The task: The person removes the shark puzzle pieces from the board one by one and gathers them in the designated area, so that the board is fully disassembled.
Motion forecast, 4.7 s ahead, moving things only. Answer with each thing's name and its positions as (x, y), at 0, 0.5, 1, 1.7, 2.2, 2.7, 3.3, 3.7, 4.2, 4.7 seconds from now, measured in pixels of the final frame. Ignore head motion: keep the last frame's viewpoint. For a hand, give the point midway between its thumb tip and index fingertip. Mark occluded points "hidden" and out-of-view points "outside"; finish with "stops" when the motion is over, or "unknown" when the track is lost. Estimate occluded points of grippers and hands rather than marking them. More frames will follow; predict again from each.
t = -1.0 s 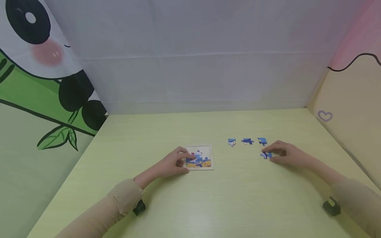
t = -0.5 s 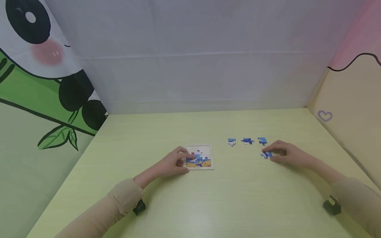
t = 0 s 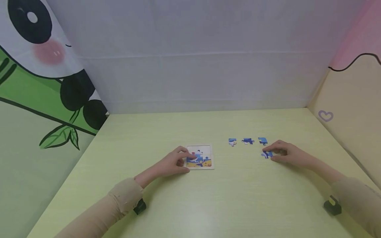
right hand: (261, 154) (261, 154) (261, 153) (261, 153) (261, 152) (245, 144) (209, 141) (197, 152) (196, 155) (196, 155)

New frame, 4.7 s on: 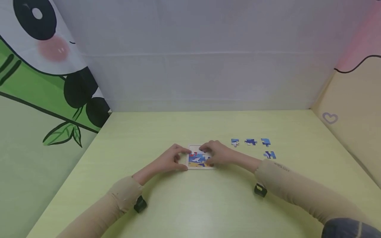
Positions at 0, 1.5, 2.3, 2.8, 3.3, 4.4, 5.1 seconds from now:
light blue and white puzzle piece: (201, 157) (201, 156) (220, 155) (236, 154) (247, 153) (255, 155) (255, 155)
right hand: (197, 155) (197, 153) (215, 153) (232, 151) (243, 151) (250, 153) (250, 154)

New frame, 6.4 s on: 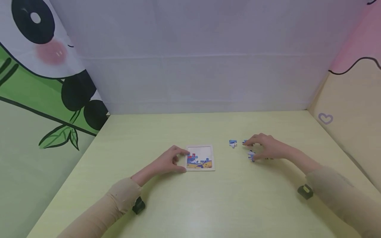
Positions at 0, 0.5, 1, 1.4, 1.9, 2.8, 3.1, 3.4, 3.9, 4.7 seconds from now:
red and blue puzzle piece: (192, 158) (192, 158) (192, 158) (192, 158) (192, 158) (193, 157) (193, 157) (193, 157) (194, 156) (208, 155)
right hand: (242, 151) (227, 147) (207, 142) (196, 148) (190, 158) (189, 157) (189, 157) (188, 156) (189, 155) (204, 154)

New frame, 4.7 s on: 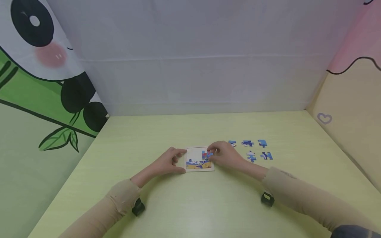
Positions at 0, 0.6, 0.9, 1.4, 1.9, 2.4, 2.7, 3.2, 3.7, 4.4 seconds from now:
red and blue puzzle piece: (207, 155) (223, 154) (228, 154) (234, 155) stops
right hand: (203, 155) (219, 154) (224, 153) (230, 156) (231, 157) (231, 157) (231, 157) (231, 157) (230, 157) (210, 154)

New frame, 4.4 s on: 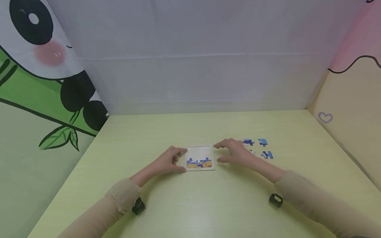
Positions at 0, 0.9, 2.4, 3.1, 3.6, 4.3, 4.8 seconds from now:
yellow and blue corner puzzle piece: (208, 164) (208, 164) (208, 163) (217, 162) (237, 169) (268, 178) (274, 174)
right hand: (210, 153) (199, 164) (201, 165) (210, 162) (230, 169) (259, 178) (265, 174)

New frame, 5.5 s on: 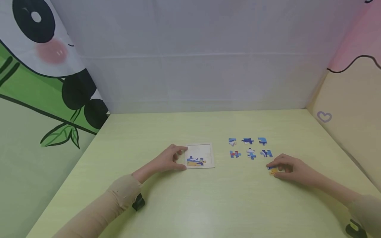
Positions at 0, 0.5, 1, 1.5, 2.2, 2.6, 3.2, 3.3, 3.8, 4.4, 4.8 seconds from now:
right hand: (264, 170) (264, 170) (265, 171) (264, 170) (250, 160) (227, 154) (199, 157) (197, 159) (194, 164) stops

